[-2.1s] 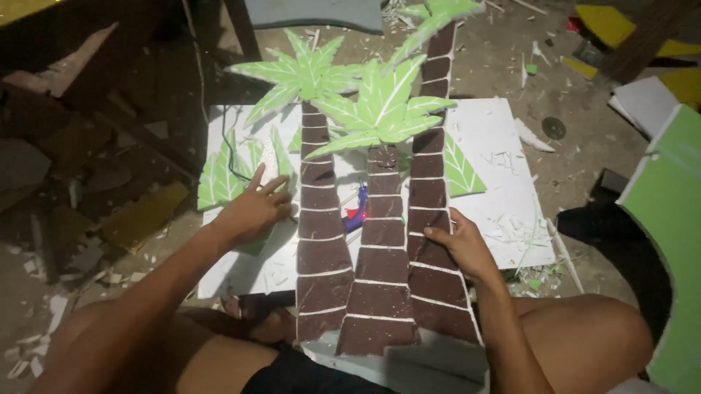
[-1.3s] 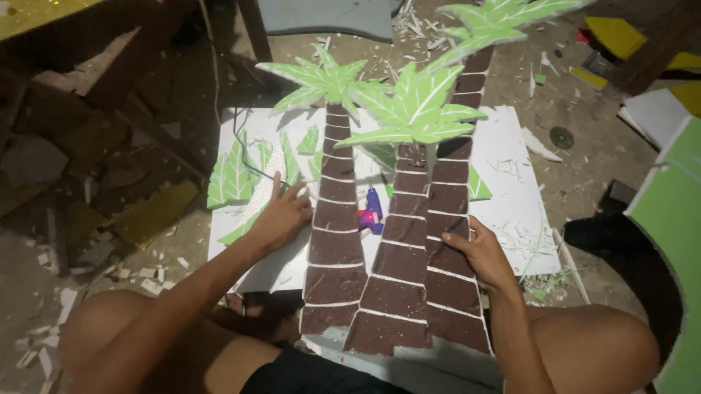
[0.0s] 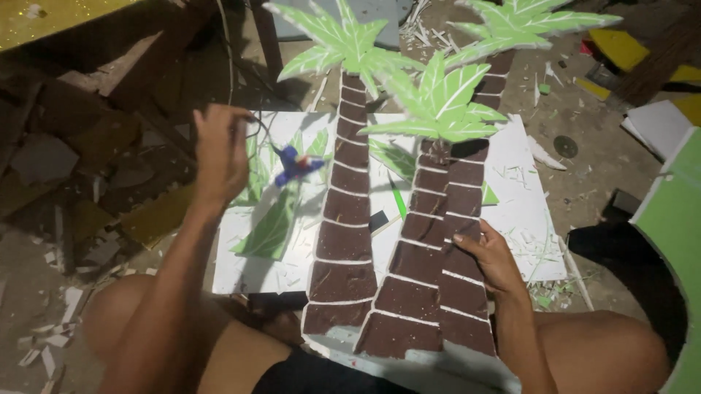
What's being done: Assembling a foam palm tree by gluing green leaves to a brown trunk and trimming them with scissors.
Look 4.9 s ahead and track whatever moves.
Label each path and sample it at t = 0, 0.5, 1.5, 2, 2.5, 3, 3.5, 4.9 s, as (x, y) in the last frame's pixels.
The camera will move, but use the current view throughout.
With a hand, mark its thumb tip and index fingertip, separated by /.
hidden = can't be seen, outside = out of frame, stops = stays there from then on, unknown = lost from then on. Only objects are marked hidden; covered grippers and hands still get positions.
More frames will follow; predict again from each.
blue hot glue gun: (296, 166) (299, 142) (326, 167) (327, 156) (301, 160) (383, 83) (406, 130) (334, 166)
left hand: (240, 123)/(253, 118) (237, 91)/(248, 88) (294, 114)/(304, 113) (297, 92)/(301, 98) (243, 133)/(248, 126) (177, 126)/(177, 119) (218, 137)/(218, 108) (314, 149)/(322, 162)
right hand: (456, 240)/(463, 221) (446, 243)/(447, 224) (392, 236)/(389, 228) (348, 185)/(306, 185) (325, 170)/(326, 150) (372, 134)/(352, 93) (395, 152)/(376, 144) (399, 195)/(398, 163)

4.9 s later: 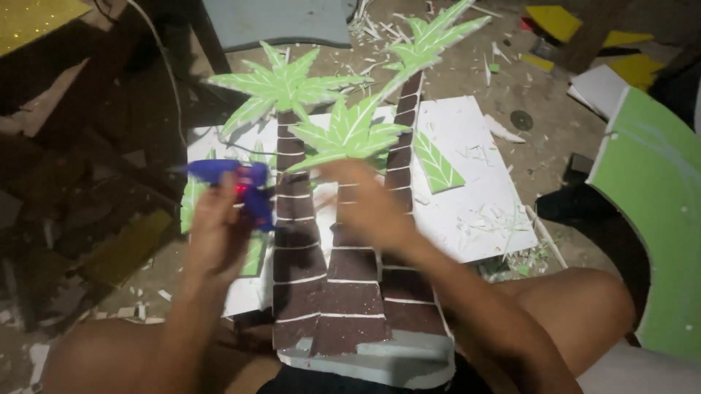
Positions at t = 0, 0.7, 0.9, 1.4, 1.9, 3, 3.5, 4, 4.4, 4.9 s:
blue hot glue gun: (241, 183) (209, 171) (218, 175) (230, 178) (229, 176) (274, 183) (276, 189) (265, 157) (211, 137) (326, 121)
translucent glue stick: hidden hidden hidden (317, 209) (317, 209) hidden (323, 195) (318, 156) (303, 116) (408, 163)
left hand: (229, 168)/(242, 179) (199, 164)/(212, 172) (208, 167)/(221, 174) (226, 169)/(235, 176) (224, 170)/(236, 176) (268, 182)/(278, 179) (267, 187)/(279, 185) (256, 155)/(269, 153) (199, 136)/(228, 134) (234, 168)/(233, 173)
right hand: (325, 200)/(324, 168) (409, 219)/(408, 218) (408, 220)/(409, 221) (410, 216)/(408, 220) (407, 216)/(403, 221) (497, 138)/(493, 132) (317, 208)/(315, 199) (308, 168)/(314, 146) (326, 133)/(312, 103) (341, 119)/(330, 119)

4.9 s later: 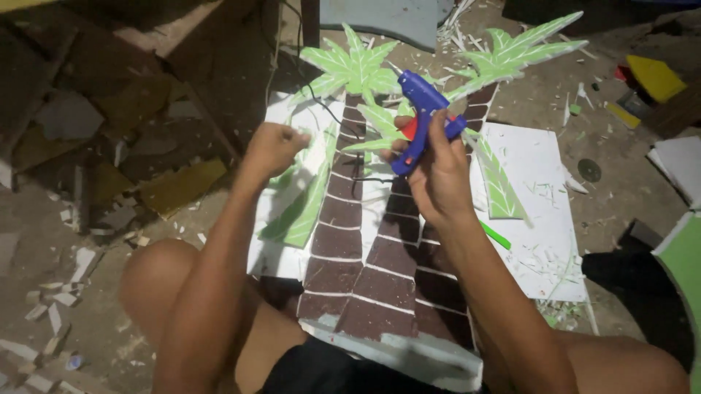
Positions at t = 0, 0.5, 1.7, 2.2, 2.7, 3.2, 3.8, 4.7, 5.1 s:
blue hot glue gun: (425, 113) (434, 115) (469, 102) (369, 8) (263, 115) (253, 147) (286, 161) (254, 165) (265, 178)
translucent glue stick: (493, 173) (517, 181) (519, 180) (465, 63) (335, 157) (337, 217) (364, 223) (325, 171) (320, 169)
small green foam leaf: hidden hidden hidden (312, 164) (354, 194) (378, 162) (383, 161) (383, 161) (389, 163)
left hand: (309, 139)/(305, 144) (314, 193)/(300, 183) (288, 162)/(287, 159) (316, 175)/(312, 170) (368, 195)/(362, 199) (383, 167)/(383, 170) (388, 162)/(389, 164) (388, 160)/(383, 169) (394, 163)/(384, 174)
right hand: (444, 114)/(426, 112) (437, 121)/(432, 114) (469, 106)/(456, 99) outside (251, 126)/(258, 94) (245, 167)/(228, 142) (274, 187)/(257, 152) (241, 174)/(246, 173) (254, 184)/(262, 189)

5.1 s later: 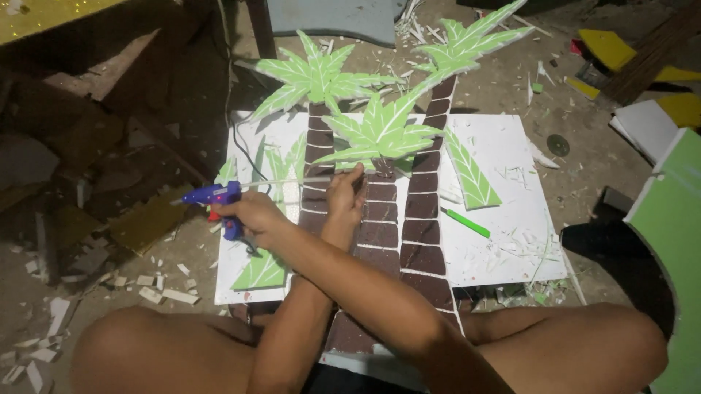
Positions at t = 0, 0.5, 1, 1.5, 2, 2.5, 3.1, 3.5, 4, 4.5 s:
blue hot glue gun: (220, 201) (226, 199) (240, 191) (236, 226) (229, 225) stops
translucent glue stick: (279, 183) (289, 179) (290, 175) (278, 183) (266, 191) stops
green-handled craft knife: (466, 222) (466, 222) (466, 222) (466, 222) (452, 211) (463, 228) (391, 181) (386, 177) (388, 172) (388, 170)
large green foam leaf: (472, 175) (472, 175) (472, 175) (472, 175) (472, 175) (448, 186) (455, 190) stops
left hand: (358, 165)/(350, 177) (359, 164)/(351, 175) (360, 164)/(351, 176) (357, 164)/(348, 175) (353, 165)/(347, 172) (343, 167)/(336, 174) (356, 162)/(345, 156) (358, 161)/(348, 157) (363, 161)/(351, 155) (371, 157)/(358, 151)
right hand: (213, 207)/(223, 211) (221, 203)/(234, 210) (236, 197)/(249, 201) (254, 210)/(265, 209) (462, 225)/(464, 217) (471, 246)/(477, 244) (388, 201)/(383, 178) (385, 196)/(388, 176) (388, 195)/(388, 175) (385, 194)/(387, 182)

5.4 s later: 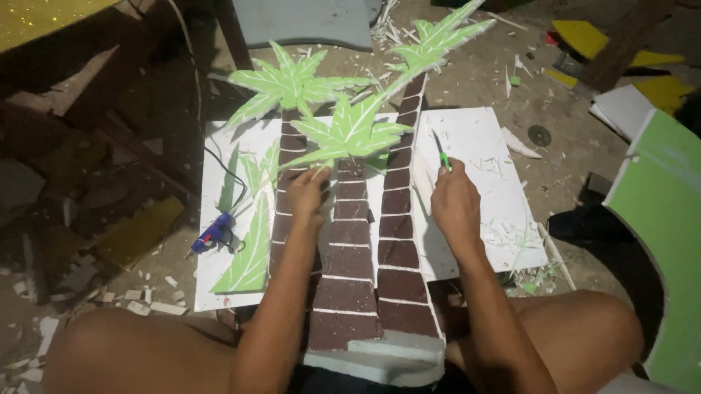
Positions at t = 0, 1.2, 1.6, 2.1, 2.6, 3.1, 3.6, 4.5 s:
green-handled craft knife: (444, 159) (367, 162) (367, 163) (365, 164) (366, 163) (368, 159) (482, 194) (462, 178)
left hand: (328, 168)/(323, 166) (340, 166)/(333, 169) (341, 166)/(332, 169) (341, 164)/(332, 167) (340, 161)/(331, 169) (344, 158)/(326, 164) (349, 159)/(329, 163) (337, 164)/(333, 172)
right hand: (448, 170)/(447, 164) (371, 175)/(368, 168) (370, 176)/(366, 169) (371, 176)/(367, 169) (371, 175)/(367, 168) (374, 176)/(370, 166) (478, 205)/(484, 201) (464, 191)/(463, 185)

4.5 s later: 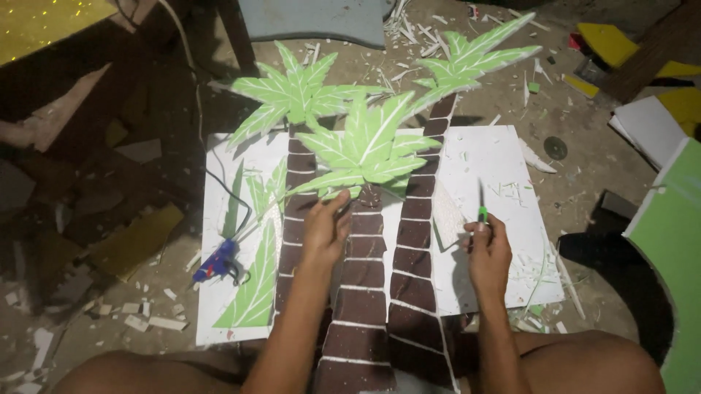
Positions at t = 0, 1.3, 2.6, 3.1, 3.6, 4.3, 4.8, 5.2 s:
green-handled craft knife: (482, 212) (351, 225) (344, 220) (436, 219) (389, 188) (389, 187) (401, 192) (399, 180)
small green foam leaf: (337, 194) (320, 195) (306, 188) (301, 188) (328, 192) (332, 190) (338, 194) (335, 197)
left hand: (346, 193)/(341, 199) (328, 207)/(313, 194) (315, 197)/(299, 187) (313, 191)/(293, 180) (335, 190)/(321, 196) (348, 190)/(325, 194) (357, 194)/(320, 194) (351, 195)/(334, 195)
right hand: (483, 227)/(481, 217) (376, 257)/(363, 229) (373, 261)/(353, 224) (427, 222)/(424, 214) (361, 207)/(377, 205) (362, 215)/(376, 204) (371, 208)/(385, 208) (361, 193)/(385, 202)

